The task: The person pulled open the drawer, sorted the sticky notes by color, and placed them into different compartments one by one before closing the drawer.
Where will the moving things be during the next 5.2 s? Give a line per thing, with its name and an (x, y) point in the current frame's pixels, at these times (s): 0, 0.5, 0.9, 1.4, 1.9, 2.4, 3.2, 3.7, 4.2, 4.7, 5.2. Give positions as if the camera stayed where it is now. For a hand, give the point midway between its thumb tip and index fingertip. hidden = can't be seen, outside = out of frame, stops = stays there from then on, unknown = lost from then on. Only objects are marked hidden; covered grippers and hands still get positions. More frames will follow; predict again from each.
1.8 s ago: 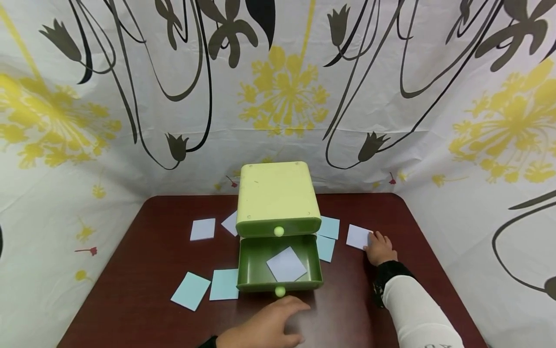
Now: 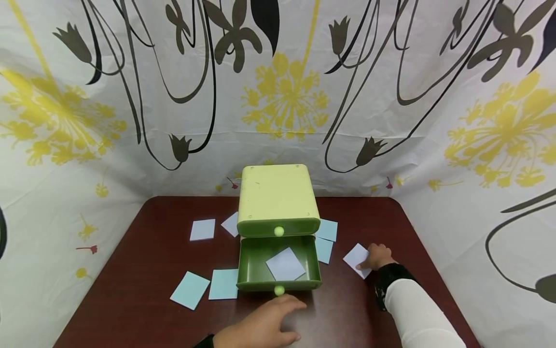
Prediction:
lavender sticky note: (359, 260) (361, 263) (362, 267) (360, 253) (322, 252) (291, 255) (270, 261) stops
left hand: (307, 325) (304, 326) (295, 327) (281, 323) (271, 319) (261, 316) (248, 307) (233, 295) (213, 273) (207, 251) (203, 236)
right hand: (368, 261) (371, 266) (374, 265) (375, 253) (337, 252) (303, 254) (278, 259) (280, 258) (280, 260) (281, 260) (274, 262)

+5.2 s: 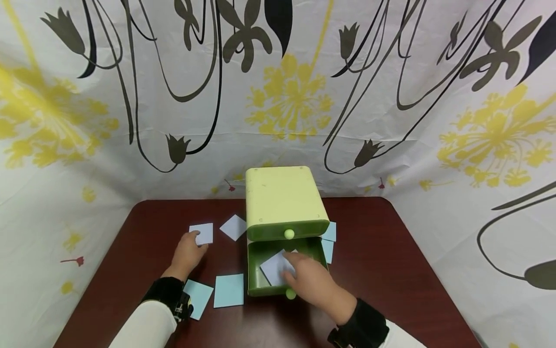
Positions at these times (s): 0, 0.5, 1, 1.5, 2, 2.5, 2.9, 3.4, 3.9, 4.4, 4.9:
right hand: (286, 265) (277, 279) (267, 293) (268, 293) (269, 292) (272, 293) (274, 293) (274, 294) (275, 295) stops

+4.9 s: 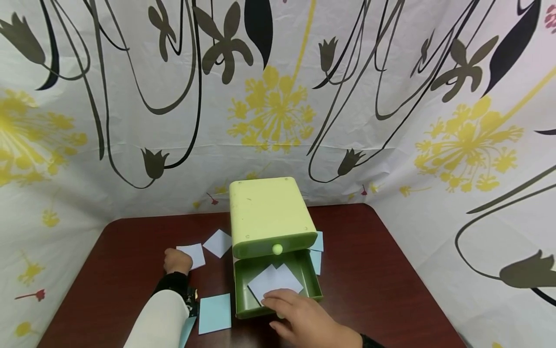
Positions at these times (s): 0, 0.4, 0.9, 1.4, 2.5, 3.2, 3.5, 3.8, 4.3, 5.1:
lavender sticky note: (191, 256) (191, 256) (187, 252) (190, 252) (250, 271) (272, 283) (272, 284) (270, 284) (269, 285) (265, 285)
left hand: (180, 260) (181, 261) (181, 259) (181, 256) (244, 273) (270, 281) (270, 282) (266, 279) (265, 279) (207, 266)
right hand: (269, 317) (271, 318) (276, 316) (283, 311) (313, 298) (322, 299) (322, 300) (321, 300) (316, 302) (306, 300)

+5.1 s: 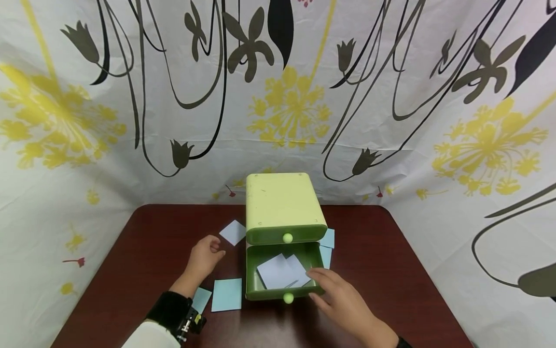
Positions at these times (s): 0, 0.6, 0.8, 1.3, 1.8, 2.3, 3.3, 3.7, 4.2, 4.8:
lavender sticky note: (233, 232) (233, 232) (233, 232) (233, 232) (234, 230) (238, 230) (237, 235) (236, 239) (227, 237) (220, 244)
left hand: (224, 250) (218, 241) (219, 238) (223, 233) (227, 232) (234, 231) (233, 237) (229, 238) (222, 235) (212, 241)
right hand: (312, 286) (302, 285) (299, 285) (298, 285) (303, 286) unknown

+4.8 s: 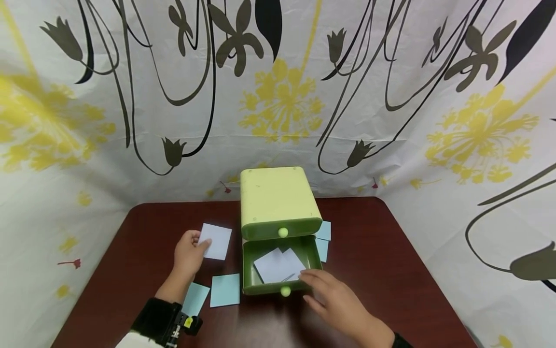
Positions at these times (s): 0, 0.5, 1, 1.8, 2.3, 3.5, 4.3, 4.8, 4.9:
lavender sticky note: (215, 242) (245, 259) (273, 269) (277, 269) (280, 271) (279, 266) stops
left hand: (207, 238) (241, 255) (271, 261) (276, 261) (275, 260) (216, 229) (233, 186) (240, 180) (241, 179)
right hand: (305, 290) (307, 292) (313, 294) (313, 295) (313, 297) (300, 306) (294, 317) (291, 308) (290, 307)

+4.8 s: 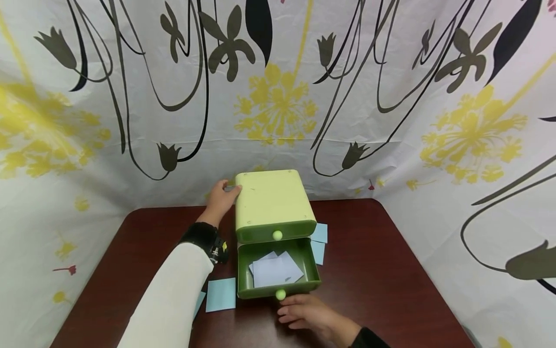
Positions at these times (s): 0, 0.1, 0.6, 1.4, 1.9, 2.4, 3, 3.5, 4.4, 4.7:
green drawer with round knob: (278, 272) (278, 272) (278, 272) (278, 272) (277, 260) (275, 256) stops
right hand: (286, 310) (285, 309) (280, 302) (281, 290) (279, 275) (277, 263) (276, 256) (275, 254) (275, 257) (278, 268)

